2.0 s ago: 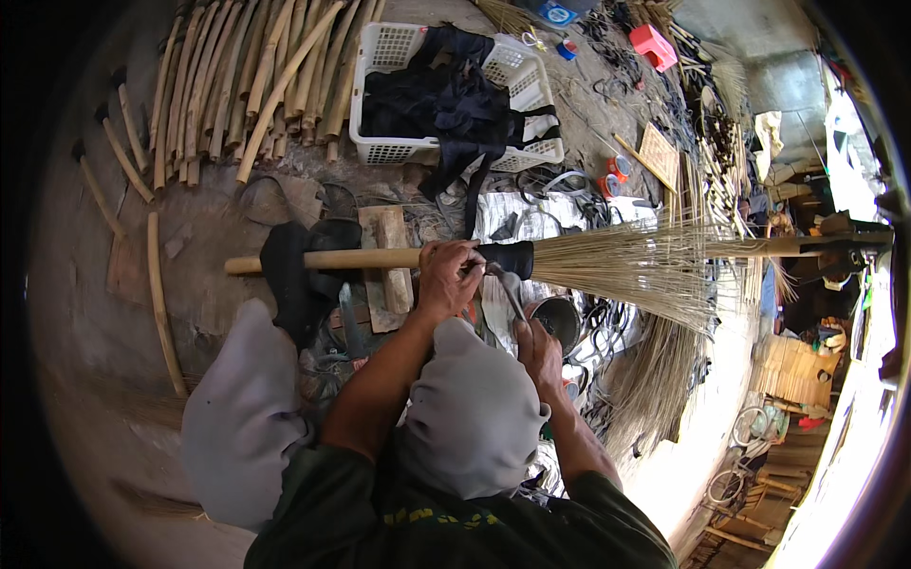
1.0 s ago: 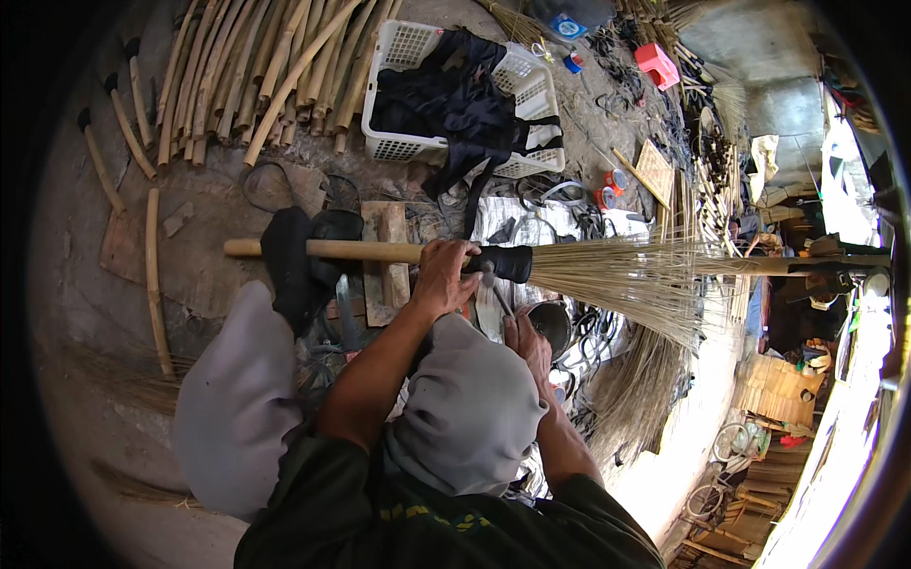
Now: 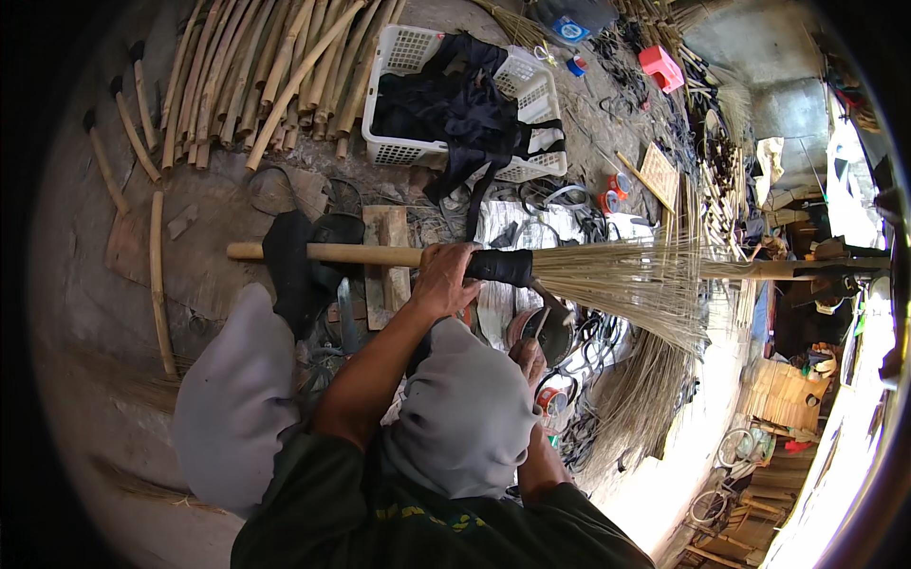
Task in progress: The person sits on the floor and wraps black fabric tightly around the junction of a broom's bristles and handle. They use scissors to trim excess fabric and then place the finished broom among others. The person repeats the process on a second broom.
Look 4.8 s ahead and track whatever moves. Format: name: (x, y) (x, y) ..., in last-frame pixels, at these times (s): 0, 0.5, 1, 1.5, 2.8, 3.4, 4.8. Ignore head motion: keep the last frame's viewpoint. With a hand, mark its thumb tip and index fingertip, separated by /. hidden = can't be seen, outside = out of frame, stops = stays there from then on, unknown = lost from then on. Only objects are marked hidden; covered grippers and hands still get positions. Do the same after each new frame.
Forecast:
metal hammer: (542, 319) (555, 301) (556, 292) (572, 306) hidden hidden hidden
left hand: (481, 278)/(476, 247) (482, 271)/(470, 238) (479, 273)/(468, 234) (477, 274)/(466, 223) (477, 276)/(469, 246) (475, 285)/(469, 247) (464, 306)/(463, 303)
right hand: (530, 339)/(513, 357) (540, 328)/(516, 345) (540, 316)/(512, 330) (545, 324)/(533, 324) (534, 345)/(535, 341) (519, 329)/(529, 326) (472, 328)/(465, 332)

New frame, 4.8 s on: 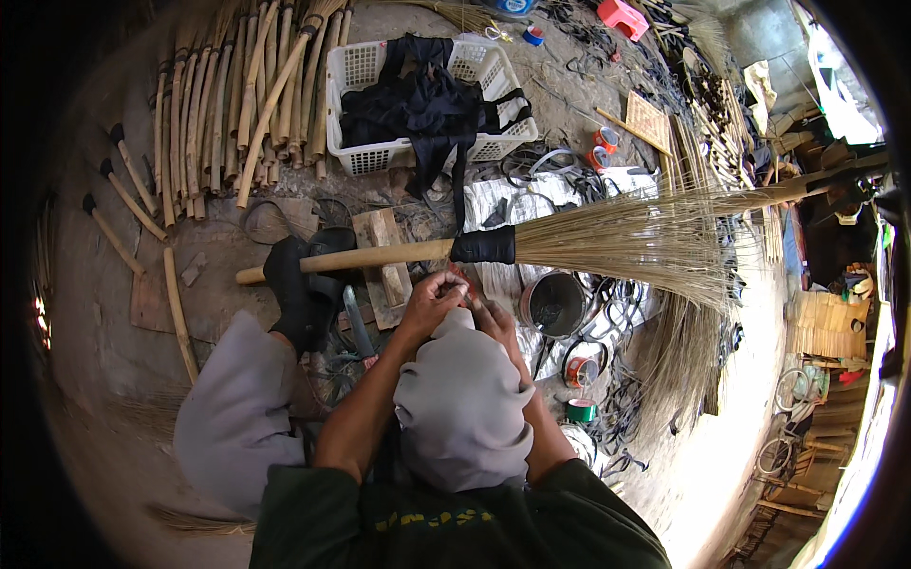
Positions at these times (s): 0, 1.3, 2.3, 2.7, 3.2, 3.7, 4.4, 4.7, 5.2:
left hand: (461, 288)/(462, 286) (482, 278)/(481, 277) (456, 281)/(454, 282) (441, 276)/(441, 289) (411, 251)/(419, 260) (414, 254)/(423, 261) (412, 256)/(418, 263) stops
right hand: (478, 309)/(473, 315) (501, 307)/(492, 304) (519, 359)/(522, 355) (487, 398)/(502, 384) (489, 378)/(499, 372) (486, 382)/(503, 370) (491, 370)/(503, 366) (488, 379)/(488, 389) (488, 362)/(495, 346)

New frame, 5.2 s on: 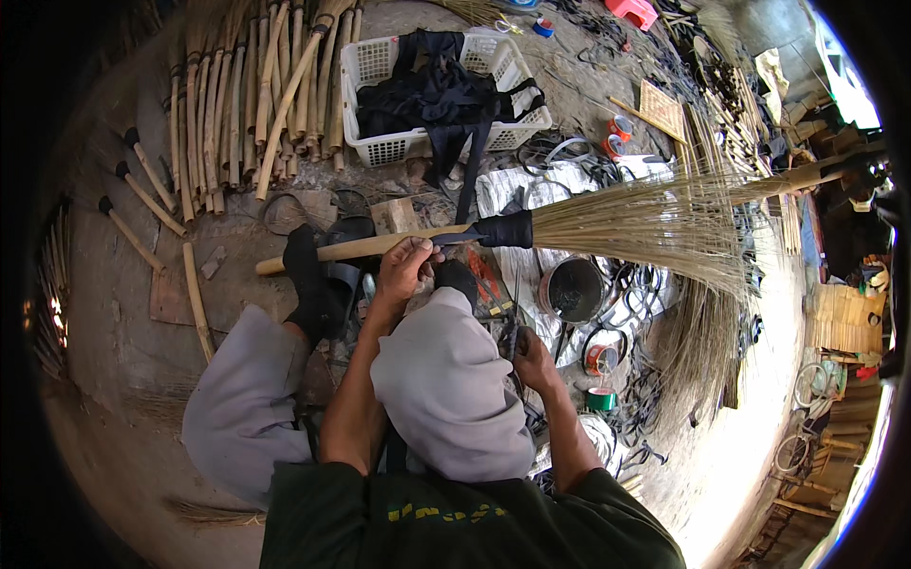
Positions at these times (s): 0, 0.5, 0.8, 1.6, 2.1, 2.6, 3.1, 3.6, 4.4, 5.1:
straw broom with bamboo handle: (541, 228) (541, 228) (541, 228) (541, 228) (541, 228) (541, 228) (541, 228) (537, 217) (539, 200) (543, 210)
black-handled scissors: (512, 337) (486, 300) (471, 288) (488, 308) (447, 271) (497, 315) (509, 331) hidden hidden hidden
left hand: (427, 241)/(434, 250) (433, 241)/(439, 247) (427, 242)/(435, 249) (425, 240)/(431, 248) (424, 258)/(417, 265) (436, 278)/(432, 261) (473, 264)/(468, 280) (455, 262)/(441, 229) (462, 245)/(468, 210) (462, 246)/(455, 218)
right hand: (508, 349)/(515, 333) (475, 319)/(478, 319) (459, 308)/(464, 304) (476, 323)/(481, 326) (435, 287)/(440, 287) (487, 331)/(502, 307) (520, 311)/(523, 308) (491, 266)/(481, 274) (462, 274)/(459, 294) (490, 267)/(484, 296)

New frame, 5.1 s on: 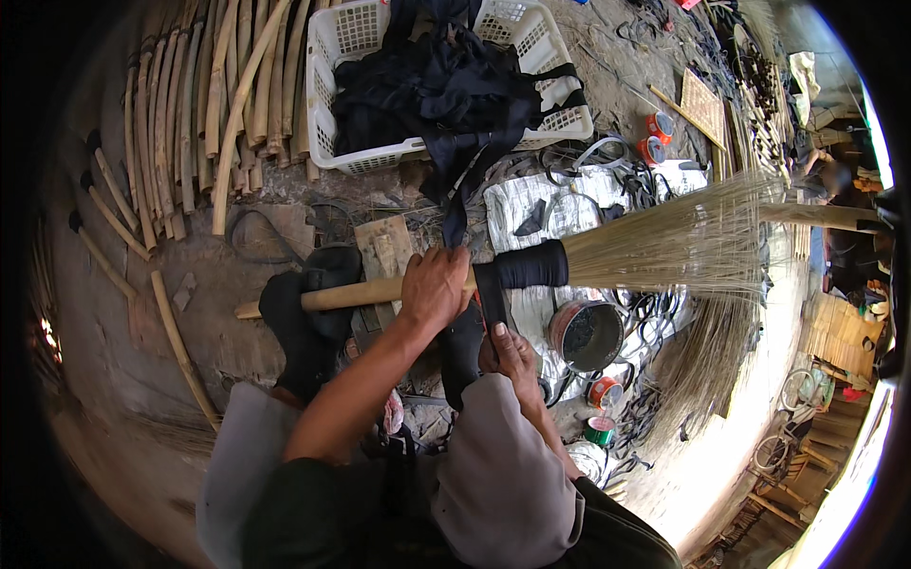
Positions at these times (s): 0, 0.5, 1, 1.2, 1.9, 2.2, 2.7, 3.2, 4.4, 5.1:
straw broom with bamboo handle: (574, 262) (576, 268) (574, 278) (574, 282) (575, 276) stops
left hand: (467, 282)/(459, 246) (475, 303)/(462, 271) (465, 305)/(455, 276) (466, 286)/(455, 267) (471, 303)/(487, 279) (467, 301)/(484, 283) (474, 305)/(476, 293) (471, 332)/(476, 317) (478, 286)/(454, 271) (481, 289)/(467, 277)
right hand: (501, 325)/(491, 356) (494, 321)/(482, 343) (487, 323)/(485, 348) (484, 322)/(477, 341) (489, 308)/(478, 327) (502, 311)/(517, 296) (491, 312)/(496, 297) (483, 312)/(474, 311) (479, 304)/(474, 309) (480, 298)/(475, 307)

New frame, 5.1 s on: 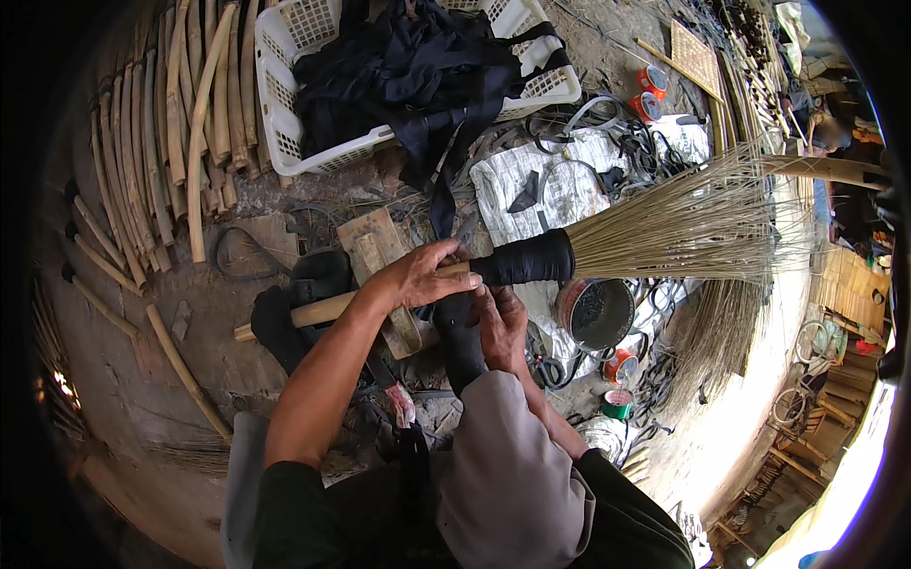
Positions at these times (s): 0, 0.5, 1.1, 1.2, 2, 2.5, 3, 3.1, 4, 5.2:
left hand: (476, 278)/(462, 264) (476, 290)/(463, 261) (478, 288)/(465, 262) (477, 288)/(466, 261) (477, 288)/(466, 261) (477, 288)/(466, 262) (480, 289)/(467, 261) (482, 290)/(468, 263) (479, 290)/(466, 263) (478, 293)/(474, 283)
right hand: (477, 287)/(473, 296) (586, 306)/(592, 305) (573, 304)/(584, 304) (575, 305)/(584, 303) (592, 306)/(590, 303) (600, 326)/(601, 308) (597, 322)/(599, 314) (586, 312)/(592, 301) (555, 326)/(561, 319) (496, 314)/(507, 306)

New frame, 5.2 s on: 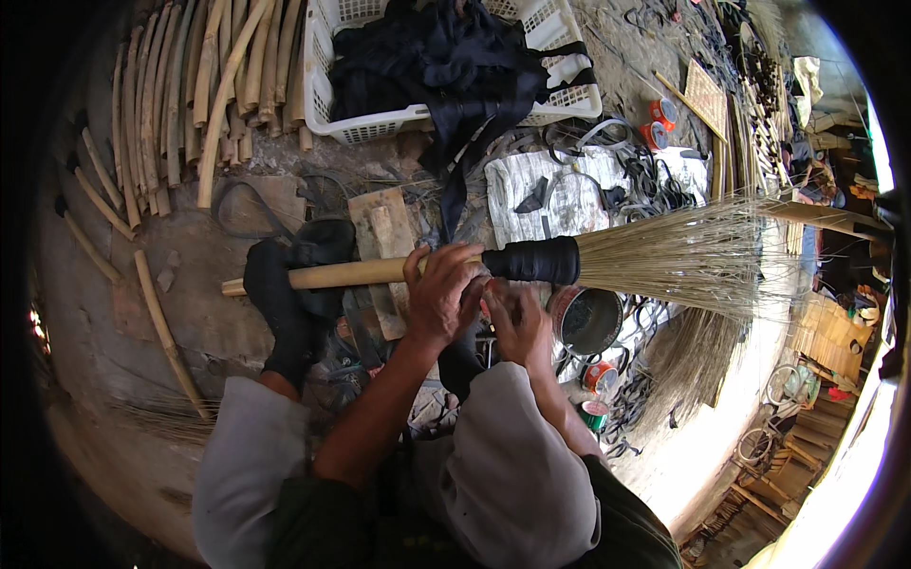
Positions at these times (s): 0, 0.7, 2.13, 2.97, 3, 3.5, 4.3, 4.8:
right hand: (494, 305)/(505, 299) (500, 388)/(511, 380) (512, 343)/(523, 333) unknown

